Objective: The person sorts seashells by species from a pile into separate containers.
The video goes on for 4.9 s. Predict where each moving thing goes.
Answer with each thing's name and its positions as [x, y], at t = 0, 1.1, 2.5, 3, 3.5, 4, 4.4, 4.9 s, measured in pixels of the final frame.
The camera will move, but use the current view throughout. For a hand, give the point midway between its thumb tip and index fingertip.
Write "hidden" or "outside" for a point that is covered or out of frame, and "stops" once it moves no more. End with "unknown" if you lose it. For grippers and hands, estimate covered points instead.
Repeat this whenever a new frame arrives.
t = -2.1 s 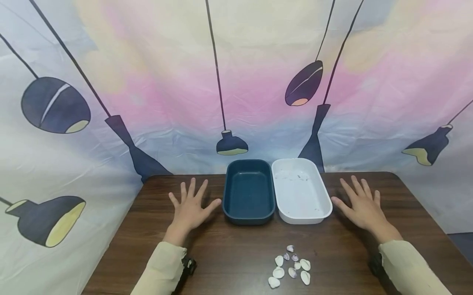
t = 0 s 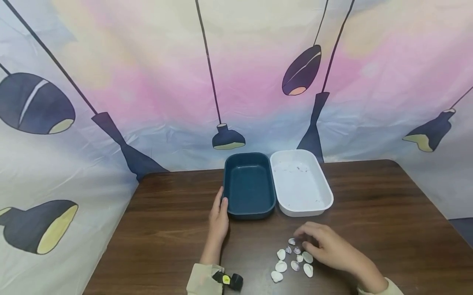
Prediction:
white seashell: [307, 257] [307, 255] [285, 232] [267, 217] [259, 199] [258, 189] [256, 186] [252, 190]
right hand: [293, 241] [303, 260] [282, 240] [267, 223] [255, 204] [249, 193] [246, 189] [243, 194]

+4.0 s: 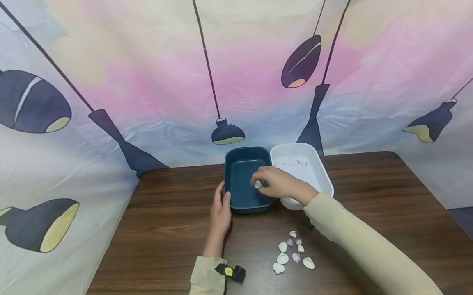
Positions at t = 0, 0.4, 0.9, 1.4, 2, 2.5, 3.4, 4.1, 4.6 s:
white seashell: [258, 184] [256, 181] [252, 185] [245, 185] stops
right hand: [249, 188] [246, 184] [244, 189] [239, 189] [250, 185] [259, 190] [267, 207] [273, 234] [278, 252]

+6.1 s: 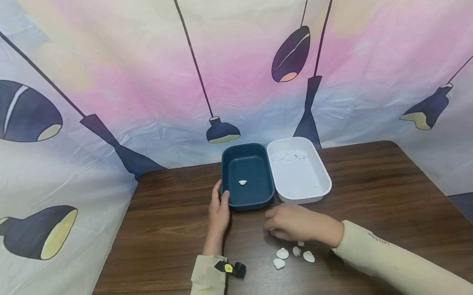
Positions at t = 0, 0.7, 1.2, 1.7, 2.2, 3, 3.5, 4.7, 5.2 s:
white seashell: hidden [263, 212] [262, 196] [261, 184] [258, 185] [254, 186] hidden [255, 185] [255, 185]
right hand: [267, 235] [255, 217] [252, 202] [251, 190] [246, 193] [245, 190] [250, 193] [274, 253] [277, 261]

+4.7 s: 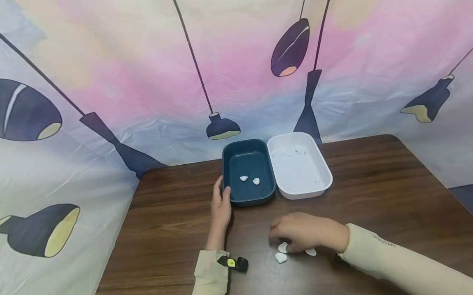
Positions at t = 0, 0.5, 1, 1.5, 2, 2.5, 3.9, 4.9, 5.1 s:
white seashell: [283, 247] [284, 247] [283, 246] [275, 228] [267, 214] [255, 193] [245, 186] stops
right hand: [276, 248] [279, 256] [277, 253] [270, 233] [263, 219] [246, 200] [240, 185] [278, 214] [286, 224]

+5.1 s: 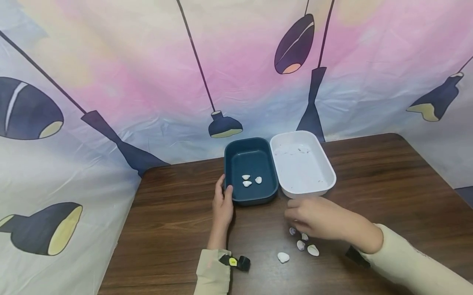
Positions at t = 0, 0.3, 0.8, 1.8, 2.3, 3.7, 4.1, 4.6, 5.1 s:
white oval seashell: [313, 250] [313, 250] [312, 249] [312, 248] [302, 227] hidden hidden [256, 190] [256, 190]
right hand: [288, 225] [295, 243] [303, 258] [305, 253] [292, 233] [251, 187] [248, 189] [251, 190] [257, 215]

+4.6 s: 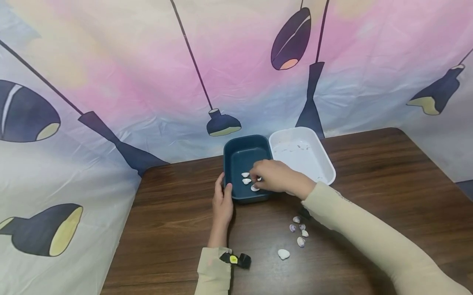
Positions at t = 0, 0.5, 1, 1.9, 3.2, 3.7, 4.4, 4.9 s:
white seashell: [284, 254] [284, 254] [284, 254] [283, 256] [281, 247] [272, 212] [261, 178] hidden
right hand: [250, 188] [256, 213] [267, 253] [275, 266] [273, 255] [265, 219] [252, 183] [252, 185]

